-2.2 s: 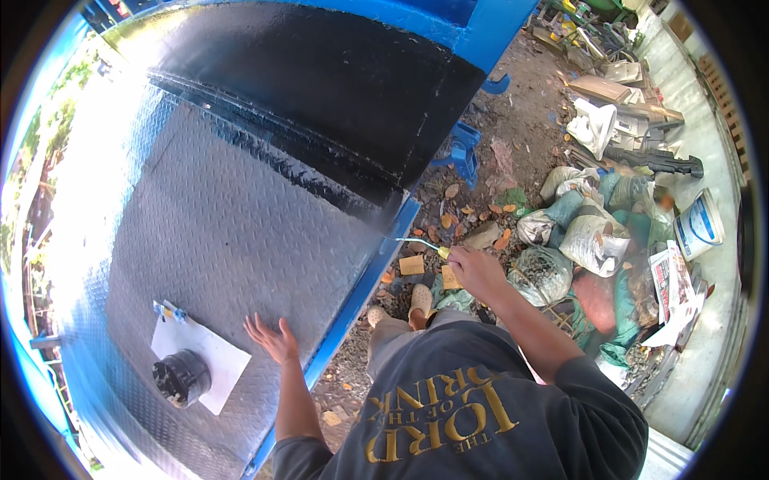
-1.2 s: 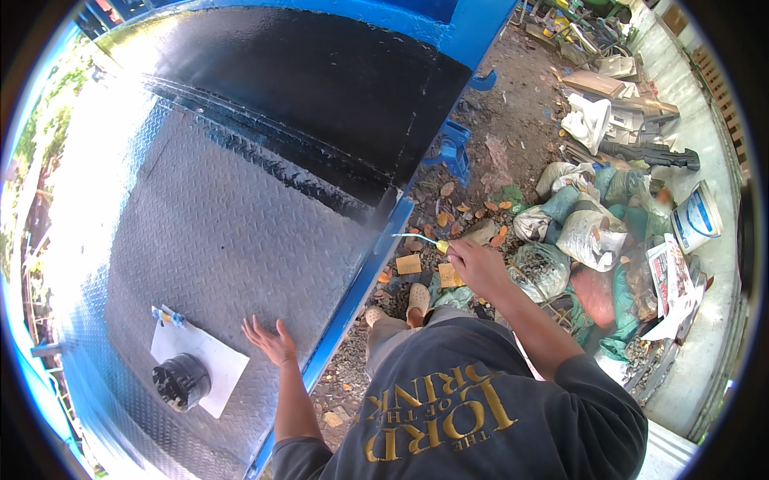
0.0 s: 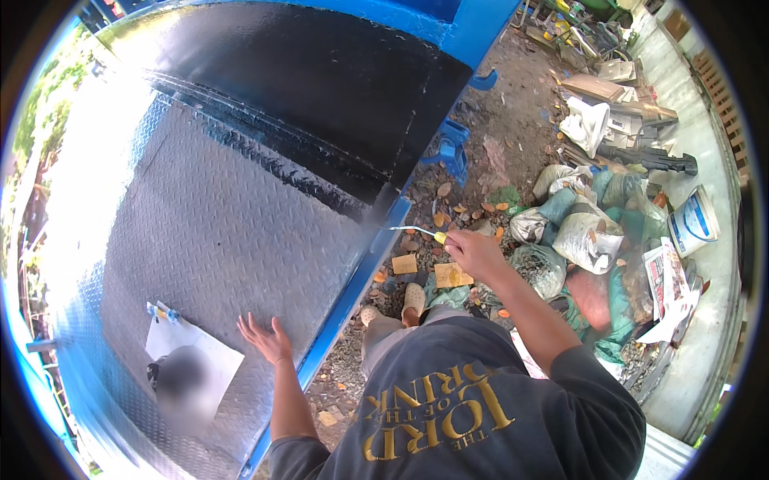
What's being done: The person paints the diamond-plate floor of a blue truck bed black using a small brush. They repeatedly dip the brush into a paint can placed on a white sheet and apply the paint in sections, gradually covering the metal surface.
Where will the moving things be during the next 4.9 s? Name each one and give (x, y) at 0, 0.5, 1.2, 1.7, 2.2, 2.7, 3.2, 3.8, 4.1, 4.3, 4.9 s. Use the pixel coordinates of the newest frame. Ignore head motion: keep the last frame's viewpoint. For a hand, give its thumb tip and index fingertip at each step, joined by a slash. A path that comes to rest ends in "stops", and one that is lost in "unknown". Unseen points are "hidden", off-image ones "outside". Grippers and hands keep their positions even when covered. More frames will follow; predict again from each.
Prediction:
small paint roller with yellow-collared handle: (439, 236) (444, 241) (434, 242) (426, 268) (417, 267) (423, 272) (424, 272) (425, 272) (423, 270) (416, 266) (439, 247)
right hand: (451, 248)/(454, 246) (453, 249)/(456, 246) (444, 253)/(447, 251) (437, 282)/(440, 276) (428, 281)/(431, 276) (431, 283)/(435, 279) (433, 285)/(437, 281) (434, 284)/(437, 280) (431, 282)/(435, 277) (426, 279)/(430, 273) (450, 259)/(453, 253)

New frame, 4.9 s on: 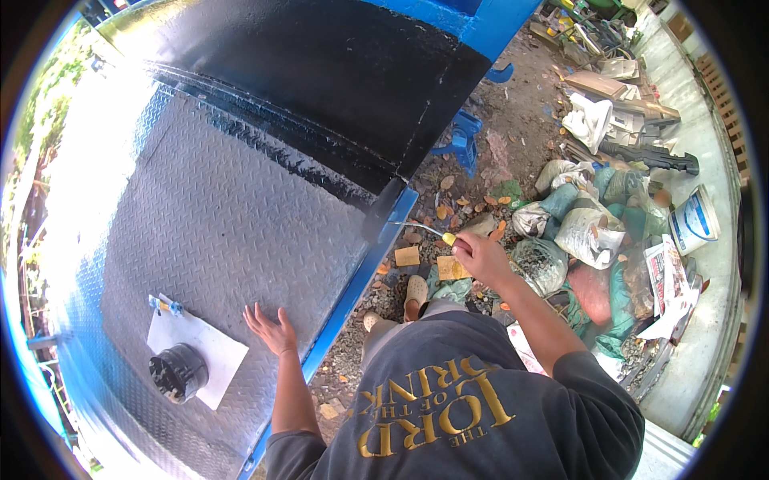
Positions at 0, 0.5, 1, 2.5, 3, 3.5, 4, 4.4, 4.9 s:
small paint roller with yellow-collared handle: (447, 238) (458, 229) (453, 234) (444, 241) (442, 242) (436, 240) (427, 200) (402, 208) (403, 202)
right hand: (458, 250)/(461, 244) (467, 238)/(469, 230) (462, 242)/(465, 241) (451, 250)/(451, 261) (449, 255)/(451, 258) (448, 246)/(449, 240) (434, 199)/(437, 196) (413, 206)/(421, 201) (410, 195)/(416, 189)

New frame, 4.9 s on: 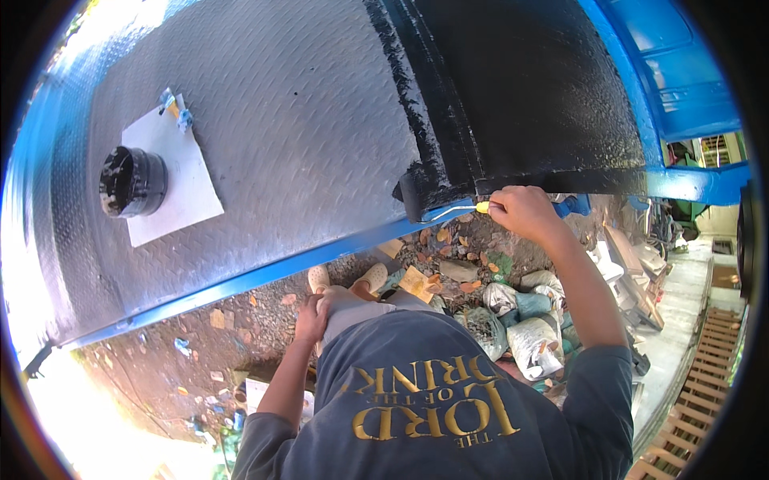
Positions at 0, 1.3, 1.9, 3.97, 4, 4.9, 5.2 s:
small paint roller with yellow-collared handle: (481, 208) (485, 196) (444, 207) (470, 199) (475, 199) (398, 213) (346, 232)
left hand: (329, 308)/(324, 298) (303, 310)/(298, 310) (303, 316)/(298, 316) (309, 311)/(308, 308) (309, 311)/(309, 308) (301, 324)/(301, 325) (292, 331)/(293, 331)
right hand: (492, 208)/(498, 208) (497, 197)/(503, 197) (458, 208)/(464, 208) (482, 199)/(489, 200) (487, 198)/(494, 199) (411, 212)/(417, 208) (358, 228)/(370, 228)

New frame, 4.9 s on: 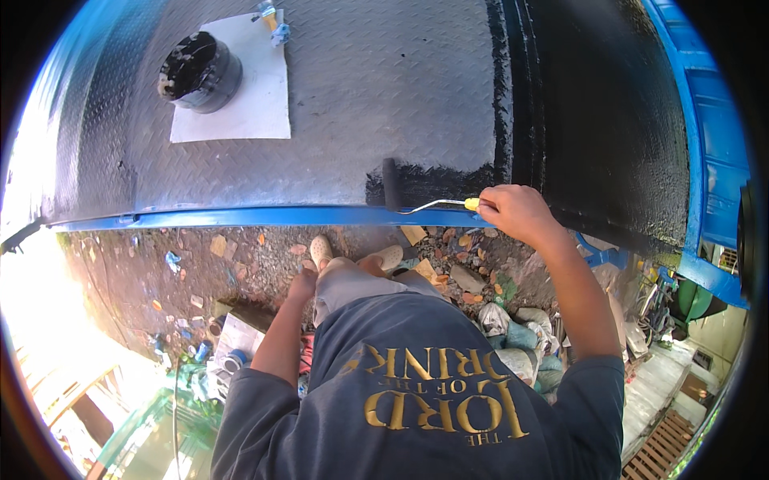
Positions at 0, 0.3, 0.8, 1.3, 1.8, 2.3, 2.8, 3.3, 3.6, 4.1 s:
small paint roller with yellow-collared handle: (470, 204) (420, 203) (489, 212) (519, 251) (497, 264) (428, 247) (405, 190) (391, 169) (410, 165) (379, 164)
left hand: (313, 277)/(312, 278) (301, 281)/(300, 282) (298, 280)/(297, 279) (311, 273)/(305, 272) (345, 265)/(341, 254) (324, 268)/(323, 258) (287, 269)/(285, 267) (298, 304)/(297, 306) (304, 309)/(305, 312) (304, 305)/(305, 306)
right hand: (484, 208)/(488, 207) (435, 204)/(443, 208) (499, 218)/(507, 217) (515, 269)/(517, 262) (494, 273)/(487, 277) (425, 261)/(418, 263) (415, 197)/(417, 187) (402, 172)/(400, 161) (421, 170)/(419, 158) (391, 168)/(387, 156)

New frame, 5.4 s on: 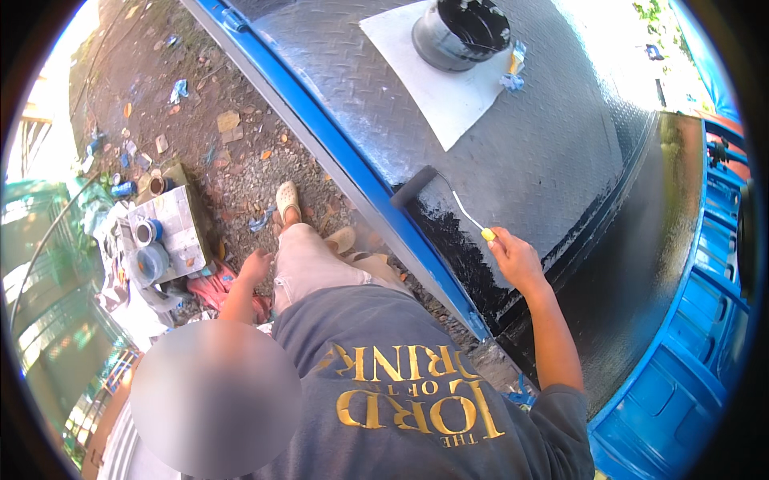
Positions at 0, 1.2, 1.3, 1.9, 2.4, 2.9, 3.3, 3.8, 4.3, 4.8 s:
small paint roller with yellow-collared handle: (487, 233) (468, 204) (457, 185) (428, 138) (435, 146) (373, 66) (333, 24) (362, 45) (326, 13) (330, 14)
left hand: (270, 255)/(267, 254) (264, 247)/(261, 248) (261, 246)/(258, 247) (246, 235)/(244, 237) (252, 228)/(251, 229) (240, 225)/(240, 228) (232, 217)/(232, 220) stops
right hand: (492, 242)/(493, 230) (475, 216)/(477, 204) (464, 196)/(466, 185) (434, 149)/(438, 141) (441, 155)/(446, 150) (378, 69)/(388, 68) (336, 25)/(350, 26) (364, 45)/(374, 47) (327, 14)/(340, 15) (328, 14)/(342, 16)

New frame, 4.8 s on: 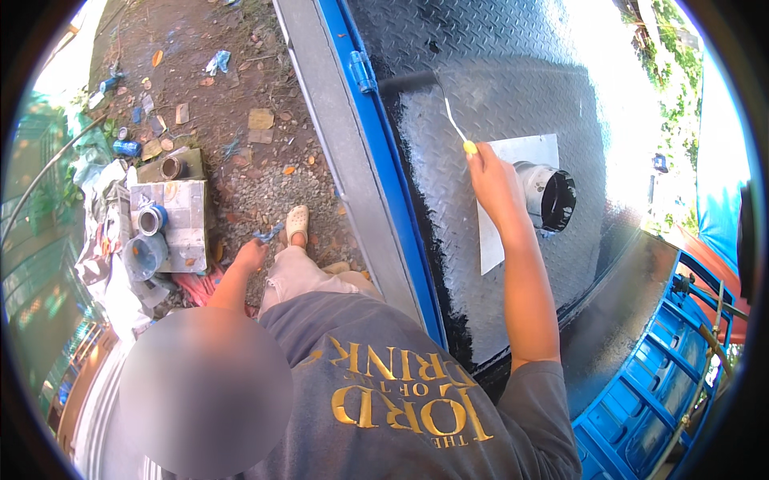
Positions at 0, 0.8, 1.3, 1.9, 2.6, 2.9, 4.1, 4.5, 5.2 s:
small paint roller with yellow-collared handle: (469, 146) (483, 242) (478, 208) (495, 304) (490, 335) (493, 360) (521, 360) (584, 274) (563, 237)
left hand: (266, 246)/(261, 248) (277, 253)/(271, 253) (285, 256)/(279, 255) (285, 270)/(279, 268) (295, 286)/(286, 282) (286, 292)/(278, 287) (455, 254)/(461, 232) (454, 265)/(463, 247) (442, 250)/(451, 232)
right hand: (471, 152)/(475, 151) (485, 253)/(488, 245) (481, 223)/(484, 213) (496, 315)/(500, 305) (491, 343)/(495, 335) (494, 368)/(497, 360) (510, 374)/(522, 366) (579, 297)/(582, 290) (565, 251)/(562, 246)

